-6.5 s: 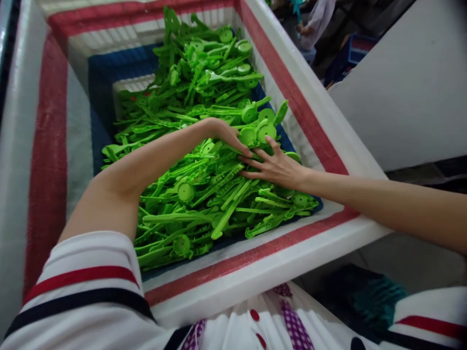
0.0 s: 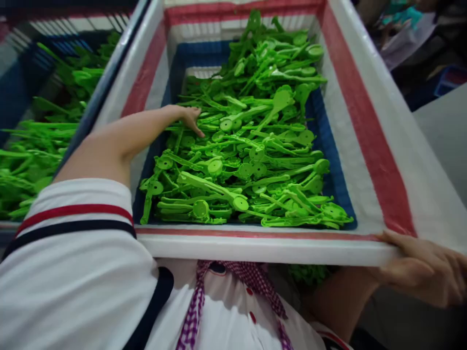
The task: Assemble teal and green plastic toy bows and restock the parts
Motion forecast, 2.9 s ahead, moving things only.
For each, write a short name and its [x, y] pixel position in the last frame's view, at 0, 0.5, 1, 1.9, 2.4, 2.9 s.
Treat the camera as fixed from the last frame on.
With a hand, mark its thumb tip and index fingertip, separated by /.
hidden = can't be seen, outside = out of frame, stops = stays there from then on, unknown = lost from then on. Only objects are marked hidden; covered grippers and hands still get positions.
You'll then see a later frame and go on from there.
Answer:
bunch of green plastic bow parts: [288, 180] [288, 180] [288, 180] [283, 169] stops
left hand: [211, 137]/[201, 115] [282, 129]/[276, 115] unknown

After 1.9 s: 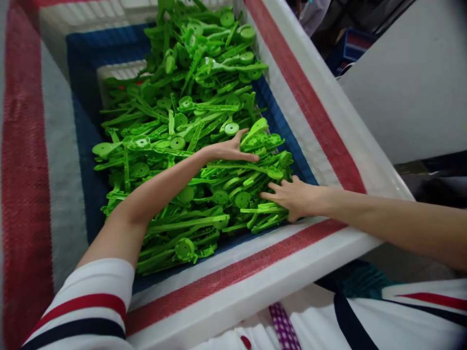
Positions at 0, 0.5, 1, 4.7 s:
bunch of green plastic bow parts: [255, 175] [257, 171] [257, 172] [337, 240]
left hand: [261, 163]/[255, 137] [258, 175]/[254, 145] [258, 179]/[257, 173] [330, 240]/[331, 234]
right hand: [291, 216]/[263, 197] [279, 213]/[261, 199] [278, 211]/[260, 201] [318, 248]/[319, 238]

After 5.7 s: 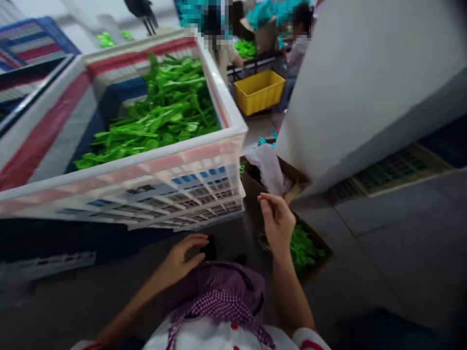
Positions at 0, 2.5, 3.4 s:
right hand: [263, 204]/[260, 199] [97, 186]/[86, 187] [96, 181]/[91, 187]

